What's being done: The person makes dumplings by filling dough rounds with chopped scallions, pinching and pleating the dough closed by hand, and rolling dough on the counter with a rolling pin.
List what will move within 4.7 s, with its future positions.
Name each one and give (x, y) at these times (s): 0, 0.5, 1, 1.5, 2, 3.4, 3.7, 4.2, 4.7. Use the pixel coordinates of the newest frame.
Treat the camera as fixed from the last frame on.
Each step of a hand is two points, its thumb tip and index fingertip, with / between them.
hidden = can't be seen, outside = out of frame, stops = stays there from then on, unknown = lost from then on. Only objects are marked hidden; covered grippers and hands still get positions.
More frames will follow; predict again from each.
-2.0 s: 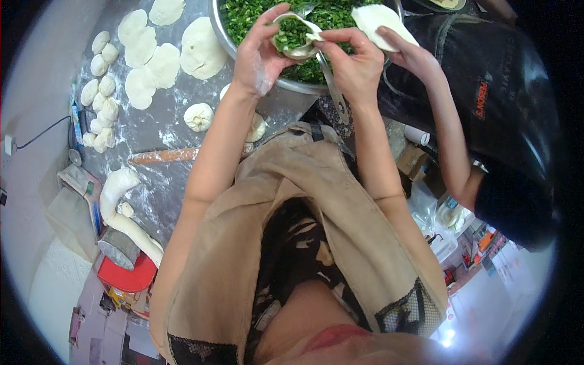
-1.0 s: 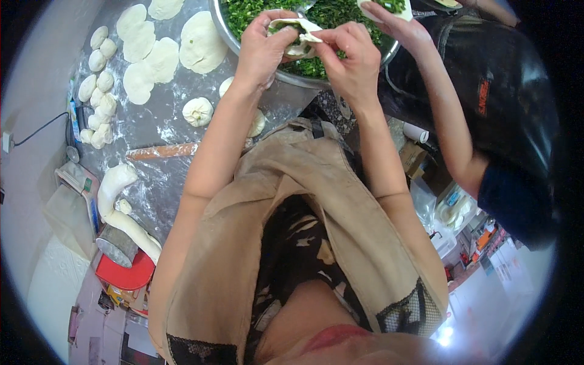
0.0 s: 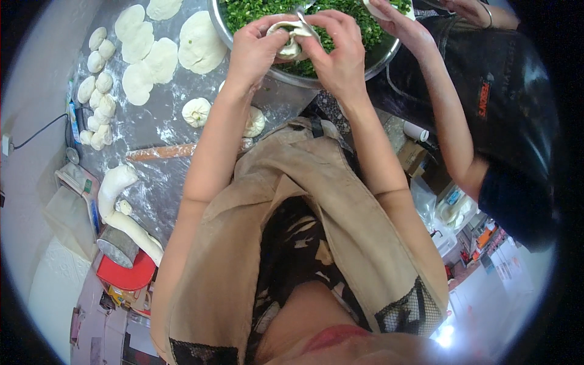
pleated scallion dumpling: (292, 40) (306, 37) (317, 26) (317, 22) (296, 30) (215, 93) (225, 106) (226, 110) (232, 114)
left hand: (286, 32)/(295, 20) (275, 1)/(298, 5) (323, 47)/(319, 23) (291, 25)/(284, 17) (289, 22)/(298, 6) (160, 153)/(199, 116) (168, 155)/(196, 127) (168, 167)/(209, 141) (173, 170)/(216, 153)
right hand: (307, 36)/(313, 28) (327, 35)/(324, 30) (342, 31)/(340, 29) (340, 29)/(342, 24) (320, 38)/(320, 30) (216, 149)/(214, 145) (220, 163)/(221, 151) (233, 176)/(217, 185) (237, 186)/(233, 189)

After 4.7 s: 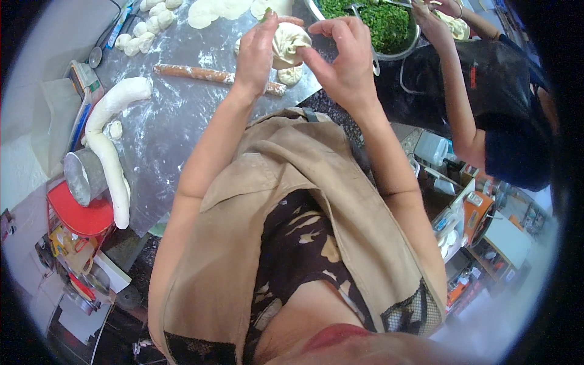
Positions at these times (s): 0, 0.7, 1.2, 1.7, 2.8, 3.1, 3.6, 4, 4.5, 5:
pleated scallion dumpling: (289, 44) (290, 43) (294, 52) (291, 59) (216, 41) (209, 42) stops
round dough wrapper: (203, 14) (203, 14) (203, 14) (203, 14) (203, 14) (195, 22) outside outside outside outside
long metal serving spoon: (369, 41) (369, 41) (369, 41) (369, 41) (369, 41) (369, 41) (368, 11) (345, 19) (392, 19) (348, 19)
left hand: (266, 12)/(299, 25) (294, 7)/(310, 30) (279, 14)/(314, 30) (305, 22)/(316, 41) (201, 20)/(190, 22) (196, 23)/(185, 27) (195, 1)/outside outside outside outside
right hand: (310, 46)/(316, 34) (312, 46)/(315, 38) (315, 52)/(315, 43) (306, 55)/(301, 48) (216, 52)/(217, 44) (372, 34)/(367, 22) (362, 13)/(360, 2) (340, 14)/(338, 11) (401, 21)/(391, 17) (342, 47)/(340, 39)

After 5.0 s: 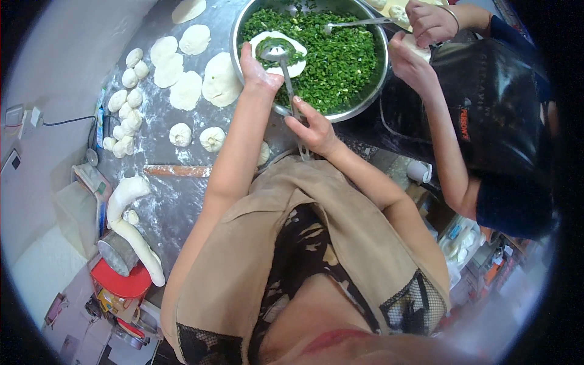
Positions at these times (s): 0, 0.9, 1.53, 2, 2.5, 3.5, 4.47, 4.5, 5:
round dough wrapper: (278, 55) (245, 85) (268, 62) (271, 73) (278, 86) (286, 74) (287, 85) (288, 85) (284, 93)
long metal serving spoon: (290, 94) (313, 66) (283, 97) (307, 102) stops
left hand: (247, 41)/(275, 33) (209, 73)/(237, 59) (234, 48)/(261, 36) (238, 50)/(272, 47) (262, 59)/(285, 62) (279, 56)/(288, 53) (296, 68)/(298, 67) (295, 68)/(297, 65) (291, 78)/(291, 67)
right hand: (296, 122)/(290, 117) (317, 65)/(311, 63) (296, 125)/(290, 118) (313, 68)/(306, 68) (299, 67)/(299, 67) (309, 58)/(311, 54) (310, 69)/(312, 65) (311, 70)/(312, 66) (306, 82)/(308, 74)

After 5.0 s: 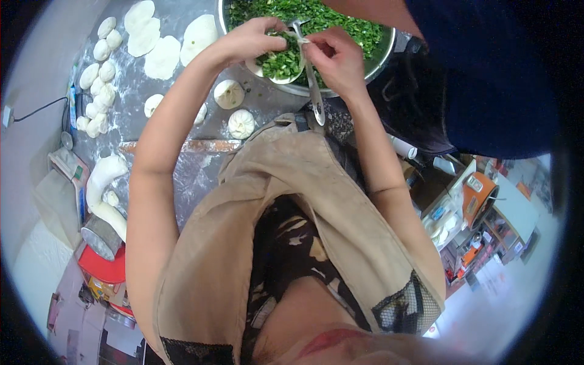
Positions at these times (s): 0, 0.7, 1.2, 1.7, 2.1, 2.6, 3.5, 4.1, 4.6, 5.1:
round dough wrapper: (277, 58) (281, 34) (283, 38) (284, 39) (284, 43) (283, 45) (285, 44) (280, 44) (276, 49) (283, 47)
left hand: (287, 42)/(288, 29) (292, 29)/(288, 18) (291, 36)/(292, 23) (291, 30)/(292, 18) (292, 40)/(293, 29) (287, 36)/(294, 27) (282, 40)/(285, 24) (280, 32)/(283, 25) (280, 36)/(284, 29) (284, 37)/(290, 26)
right hand: (305, 48)/(308, 39) (314, 33)/(315, 27) (308, 32)/(311, 27) (309, 40)/(312, 37) (307, 44)/(312, 37) (304, 42)/(307, 35) (303, 45)/(304, 40) (300, 39)/(305, 31) (293, 46)/(298, 38) (303, 44)/(307, 37)

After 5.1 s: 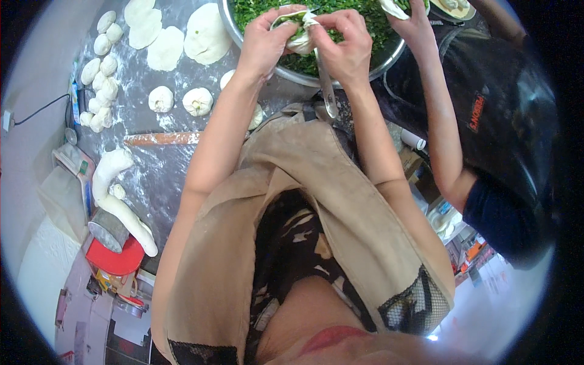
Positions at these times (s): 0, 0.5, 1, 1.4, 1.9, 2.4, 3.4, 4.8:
round dough wrapper: (295, 33) (296, 37) (328, 28) (313, 30) (299, 28) (297, 26) (297, 30) (303, 28)
left hand: (295, 22)/(301, 12) (295, 26)/(309, 19) (283, 23)/(296, 3) (294, 23)/(308, 8) (295, 19)/(300, 3) (295, 18)/(297, 3) (291, 19)/(301, 10) (302, 18)/(308, 7)
right hand: (316, 29)/(320, 22) (315, 34)/(316, 25) (354, 33)/(349, 25) (337, 32)/(333, 26) (317, 32)/(319, 25) (313, 29)/(318, 21) (315, 30)/(313, 22) (319, 31)/(323, 24)

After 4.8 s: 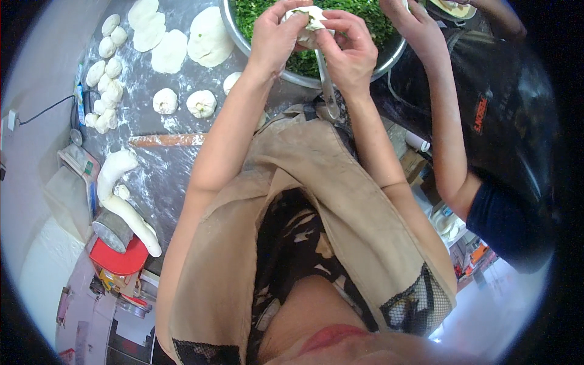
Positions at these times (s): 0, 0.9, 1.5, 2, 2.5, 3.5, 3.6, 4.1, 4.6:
round dough wrapper: (305, 26) (262, 61) (234, 138) (224, 171) (201, 190) (217, 153) (215, 144) (173, 2) (178, 7)
left hand: (303, 16)/(310, 5) (224, 35)/(274, 31) (179, 132)/(232, 119) (191, 154)/(227, 157) (186, 186)/(210, 171) (196, 136)/(214, 137) (194, 126)/(212, 124) (173, 48)/(154, 46) (171, 60)/(164, 58)
right hand: (321, 30)/(325, 22) (277, 70)/(277, 59) (245, 162)/(247, 158) (230, 204)/(219, 210) (204, 216)/(187, 226) (213, 173)/(213, 173) (211, 167)/(207, 162) (164, 16)/outside (340, 102)/(322, 77)

